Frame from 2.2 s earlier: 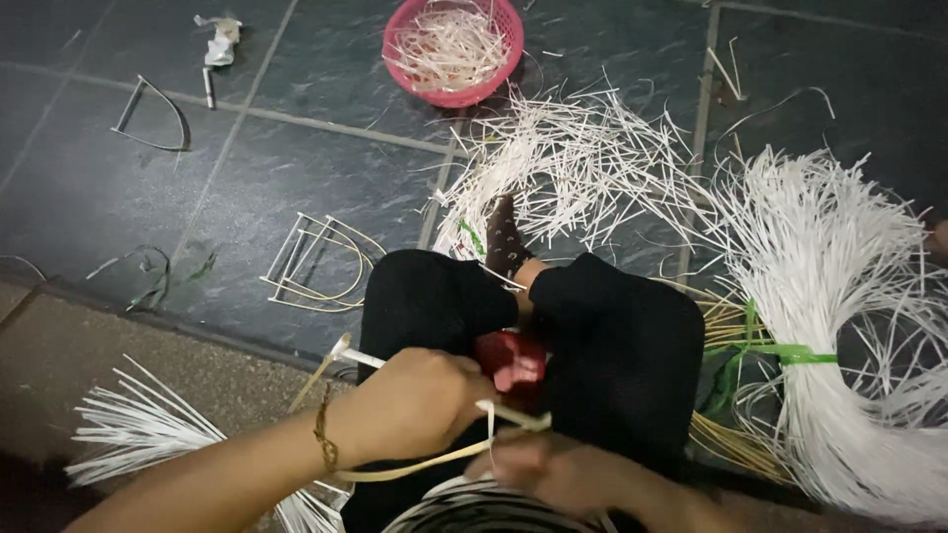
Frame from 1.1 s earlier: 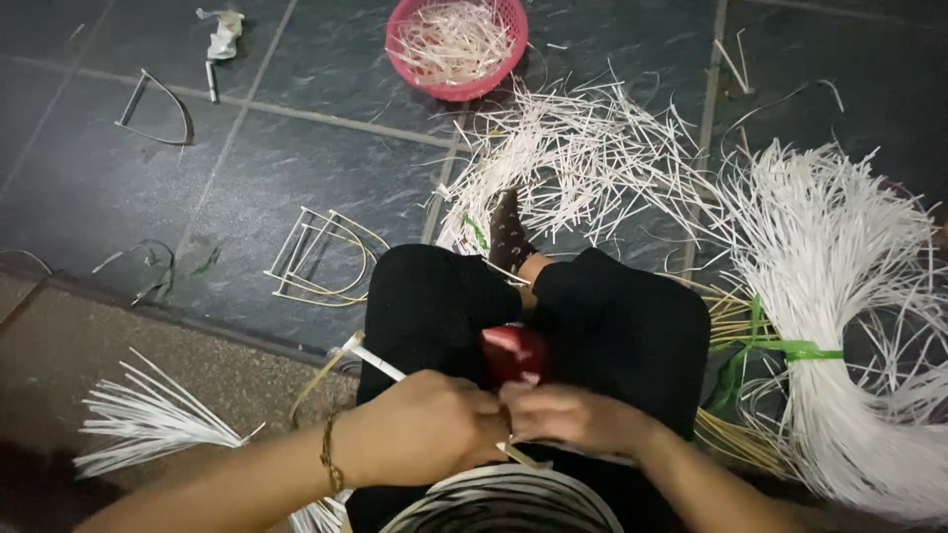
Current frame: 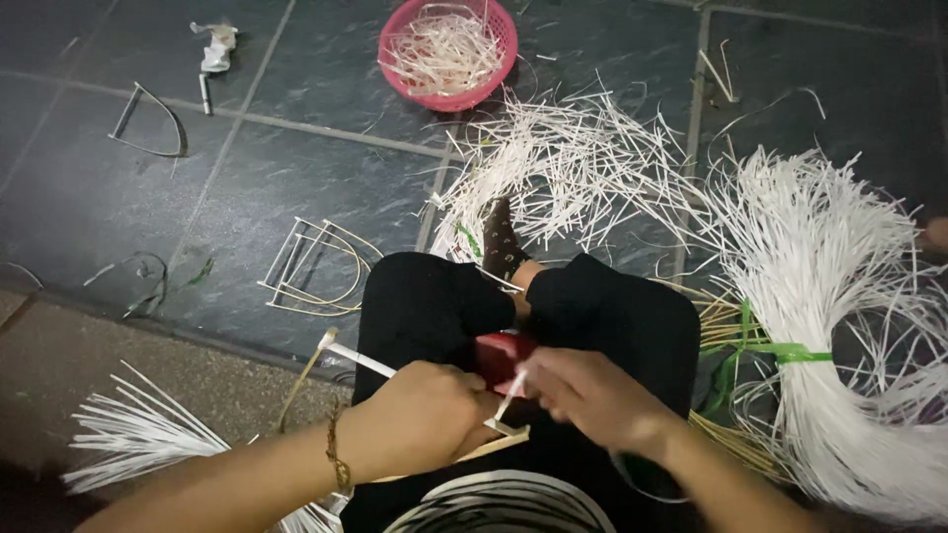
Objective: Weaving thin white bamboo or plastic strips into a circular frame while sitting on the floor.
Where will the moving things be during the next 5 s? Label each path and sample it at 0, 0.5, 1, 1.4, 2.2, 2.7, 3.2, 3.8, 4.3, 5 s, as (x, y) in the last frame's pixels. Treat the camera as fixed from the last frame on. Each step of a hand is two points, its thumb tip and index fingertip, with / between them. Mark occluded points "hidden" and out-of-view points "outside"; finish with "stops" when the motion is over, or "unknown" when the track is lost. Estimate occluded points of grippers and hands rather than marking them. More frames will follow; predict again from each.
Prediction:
U-shaped bamboo frame with white-wrapped crossbar: (385, 415) (386, 416) (376, 400) (386, 411) (404, 396) (395, 399) (410, 404) (396, 422) stops
short white binding strip: (508, 397) (505, 418) (505, 386) (664, 388) (457, 283) (446, 279) (405, 310) (506, 296) (486, 296) (479, 280)
left hand: (487, 430)/(490, 418) (491, 420)/(486, 413) (495, 470)/(496, 446) (494, 406)/(488, 399) (459, 335)/(460, 329) (462, 353)/(466, 350) (469, 372)/(467, 359) (482, 373)/(481, 367) (487, 383)/(487, 369) (476, 358)/(470, 338)
right hand: (532, 405)/(516, 395) (536, 419)/(533, 428) (526, 425)/(512, 420) (528, 449)/(526, 454) (488, 382)/(484, 352) (478, 377)/(468, 348) (475, 383)/(465, 362) (485, 335)/(482, 339) (478, 333)/(488, 352) (474, 335)/(489, 340)

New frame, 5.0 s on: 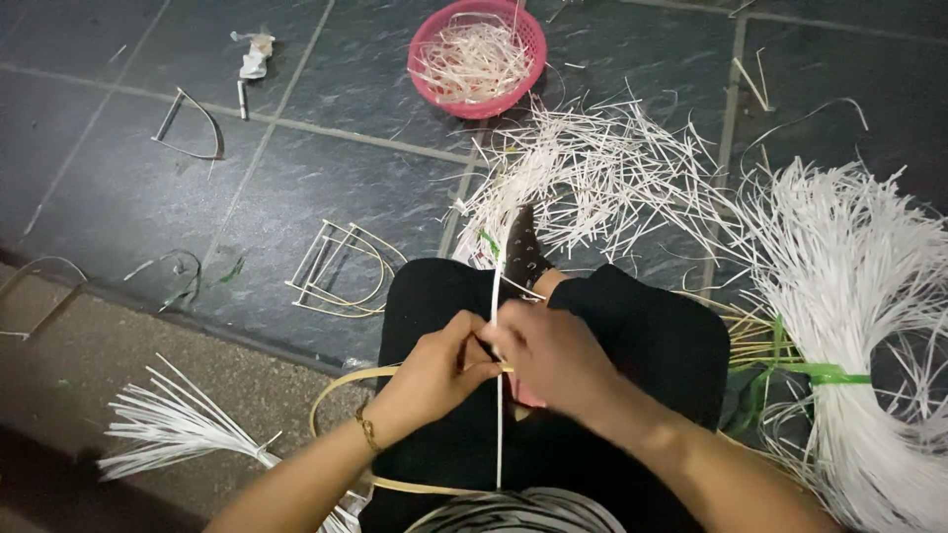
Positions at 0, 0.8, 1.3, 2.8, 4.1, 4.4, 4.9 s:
U-shaped bamboo frame with white-wrapped crossbar: (418, 429) (422, 418) (421, 424) (418, 423) (437, 430) stops
short white binding strip: (498, 289) (456, 434) (559, 323) (516, 318) (525, 331) (548, 315) (511, 377)
left hand: (492, 367)/(486, 346) (495, 379)/(507, 366) (502, 371)/(512, 357) (505, 371)/(508, 359) (509, 369)/(506, 361) (509, 393)/(508, 380) (507, 386)/(506, 376)
right hand: (492, 343)/(506, 348) (516, 341)/(505, 369) (527, 379)/(523, 382) (528, 402)/(521, 392) (533, 387)/(512, 376) (557, 319)/(521, 313) (530, 359)/(525, 353)

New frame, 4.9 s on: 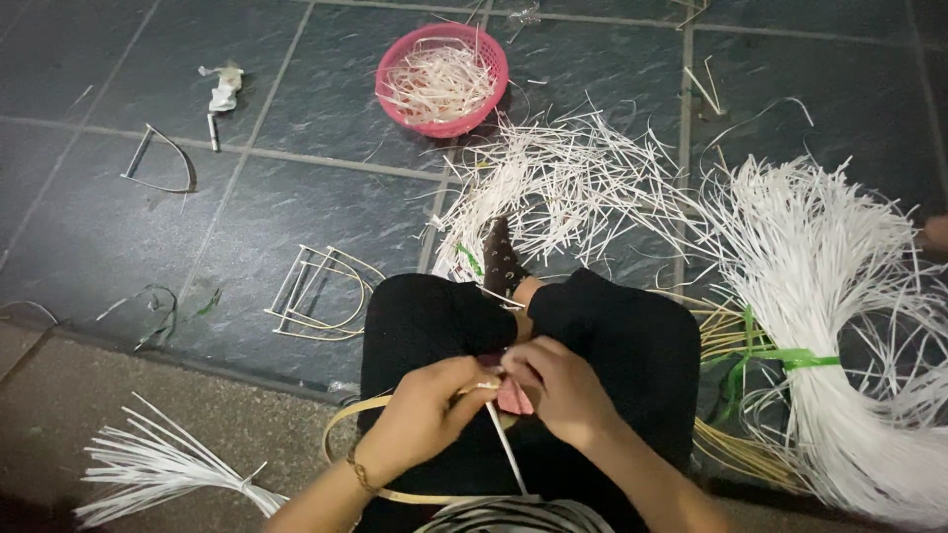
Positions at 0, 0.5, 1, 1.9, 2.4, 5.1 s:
U-shaped bamboo frame with white-wrapped crossbar: (427, 444) (428, 443) (429, 443) (428, 444) (429, 449) (567, 315)
short white binding strip: (493, 383) (495, 399) (505, 388) (507, 363) (499, 367) (577, 321)
left hand: (488, 392)/(486, 382) (493, 381)/(492, 376) (493, 373)/(493, 374) (502, 388)/(500, 382) (496, 405)/(497, 395) (531, 369)/(525, 353)
right hand: (510, 364)/(506, 359) (506, 368)/(505, 355) (502, 368)/(513, 355) (513, 360)/(506, 388) (495, 350)/(506, 371) unknown

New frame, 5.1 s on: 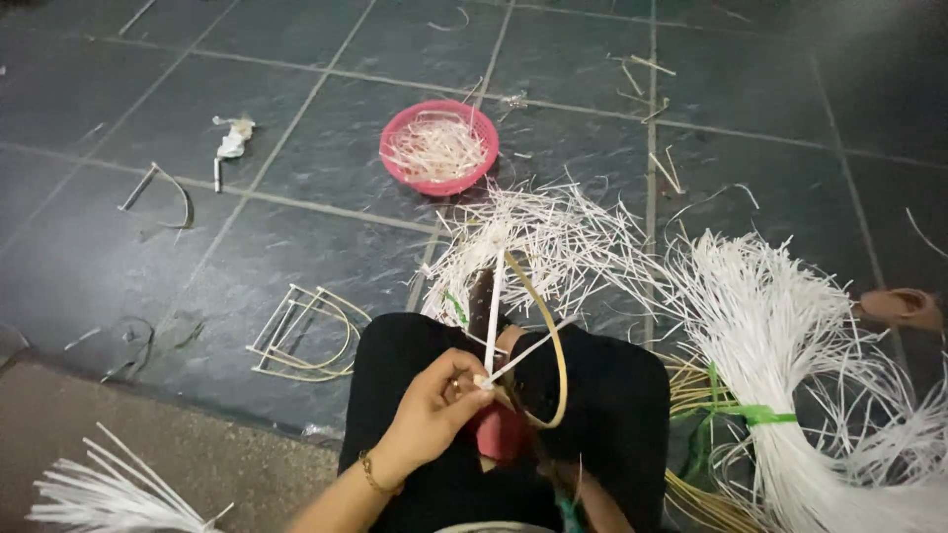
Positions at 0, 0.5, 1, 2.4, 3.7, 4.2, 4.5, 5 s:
U-shaped bamboo frame with white-wrapped crossbar: (521, 341) (474, 395) (473, 380) (287, 325) stops
curved bamboo strip: hidden hidden hidden (649, 439) hidden hidden hidden (335, 409)
left hand: (489, 393)/(484, 379) (406, 332)/(417, 309) (394, 299)/(417, 280) (357, 346)/(335, 321) (421, 308)/(414, 308) unknown

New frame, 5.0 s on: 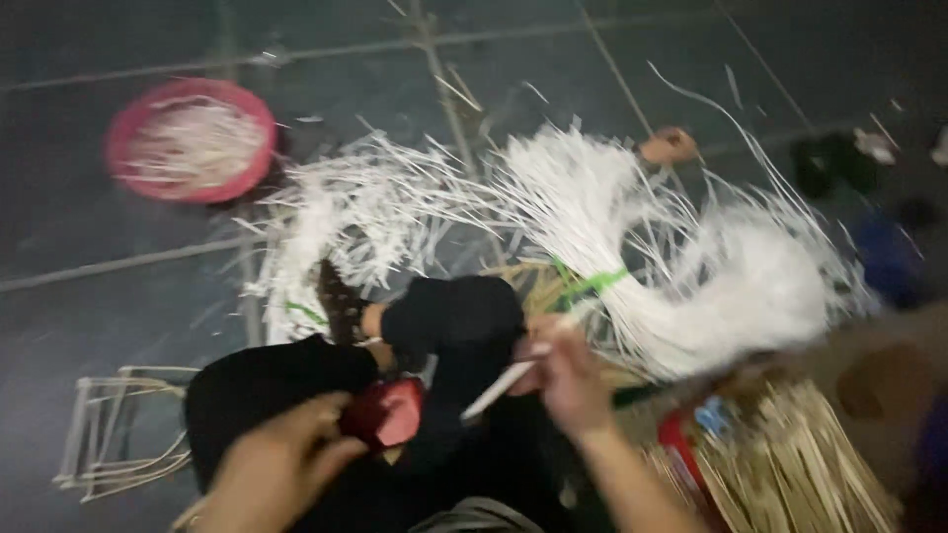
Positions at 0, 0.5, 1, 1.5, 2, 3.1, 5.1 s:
curved bamboo strip: (190, 514) outside outside outside outside outside hidden
short bamboo stick with bent ends: (518, 370) (399, 368) (391, 411) (353, 427) (402, 413) (371, 460) hidden
left hand: (352, 446)/(339, 398) (391, 462)/(363, 456) (324, 424)/(308, 368) (321, 428)/(330, 404) (124, 405)/(152, 376) (336, 422)/(348, 400) unknown
right hand: (560, 338)/(539, 332) (409, 319)/(401, 342) (379, 388)/(373, 392) (349, 437)/(361, 440) (394, 407)/(375, 403) (373, 449)/(370, 458) (520, 308)/(519, 317)

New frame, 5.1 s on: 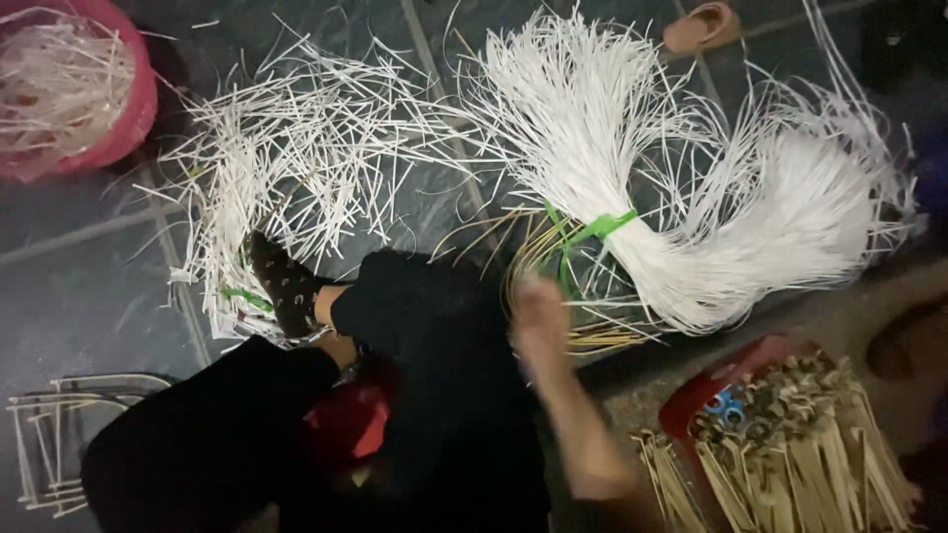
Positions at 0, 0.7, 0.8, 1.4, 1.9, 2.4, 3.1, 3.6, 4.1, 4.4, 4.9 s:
long white binding strip: hidden (355, 449) (350, 505) (325, 514) outside outside outside (213, 519) outside outside outside
right hand: (513, 301)/(513, 309) (804, 98)/(783, 83) unknown

